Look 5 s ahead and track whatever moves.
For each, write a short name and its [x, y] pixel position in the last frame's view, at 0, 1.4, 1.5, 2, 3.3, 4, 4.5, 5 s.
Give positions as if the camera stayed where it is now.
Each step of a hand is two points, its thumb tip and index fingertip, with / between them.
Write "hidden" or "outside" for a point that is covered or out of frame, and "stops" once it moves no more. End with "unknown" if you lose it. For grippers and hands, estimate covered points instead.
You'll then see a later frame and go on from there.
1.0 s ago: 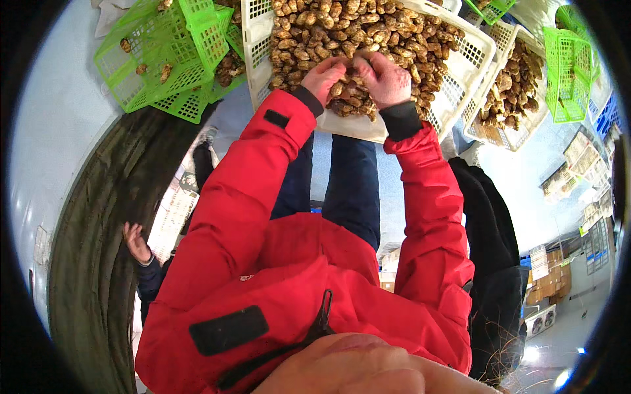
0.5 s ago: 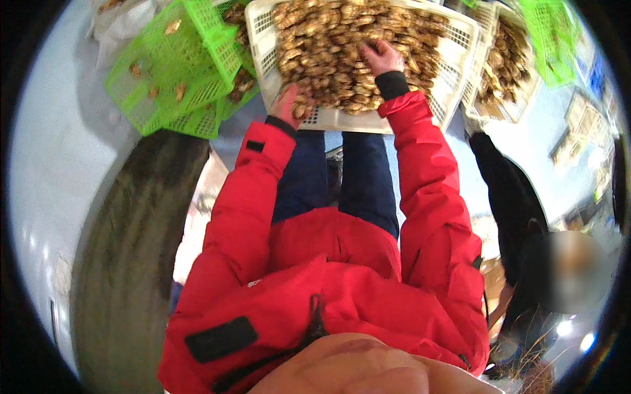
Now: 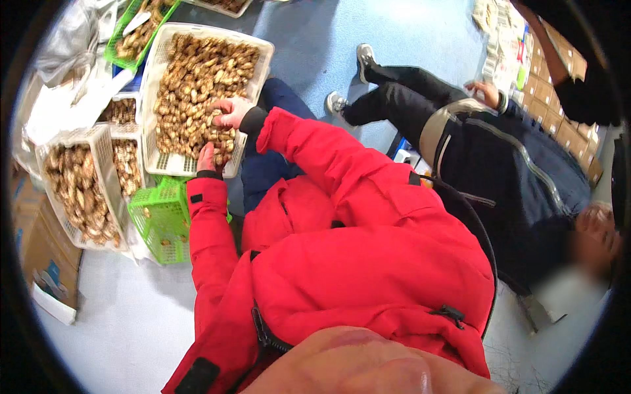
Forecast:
white plastic crate of small mushrooms: [202, 97] [202, 97] [202, 97] [202, 97] [202, 97] [202, 97] [202, 97] [214, 105]
green plastic basket with a few mushrooms: [163, 219] [163, 219] [163, 219] [163, 219] [166, 238] [222, 276] [189, 234] [165, 264]
brown mushroom: [221, 156] [223, 8] outside hidden hidden hidden hidden hidden
left hand: [213, 141]/[218, 140] [208, 155]/[218, 145] [226, 156]/[235, 148] [248, 132]/[255, 125] [194, 220]/[193, 209] [255, 266]/[253, 261] [208, 240]/[210, 234] [209, 181]/[202, 185]
right hand: [216, 120]/[212, 107] outside outside outside [242, 18]/[242, 9] [235, 144]/[235, 140] [228, 106]/[225, 99] [240, 42]/[246, 25]

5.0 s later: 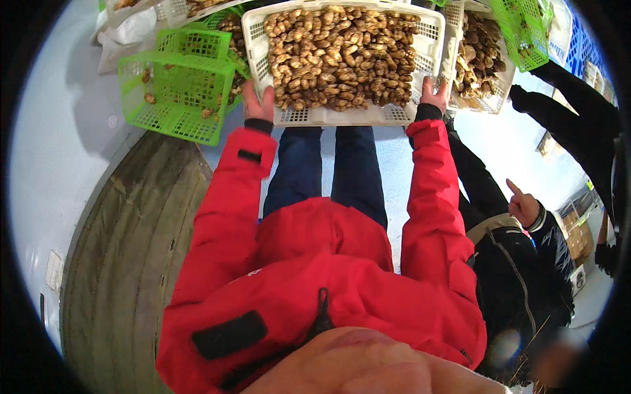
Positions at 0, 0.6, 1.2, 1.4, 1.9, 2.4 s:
white plastic crate of small mushrooms: [342, 61] [365, 54] [385, 52] [405, 17] [372, 34] [364, 52]
left hand: [255, 92]/[241, 84] [217, 101]/[217, 93] [132, 119]/[145, 95] [152, 21]/[166, 7] outside [206, 40]/[216, 39]
right hand: [419, 75]/[433, 75] [484, 105]/[474, 95] [512, 128]/[503, 114] [524, 114]/[519, 105] [494, 96]/[494, 92] [460, 90]/[457, 87]

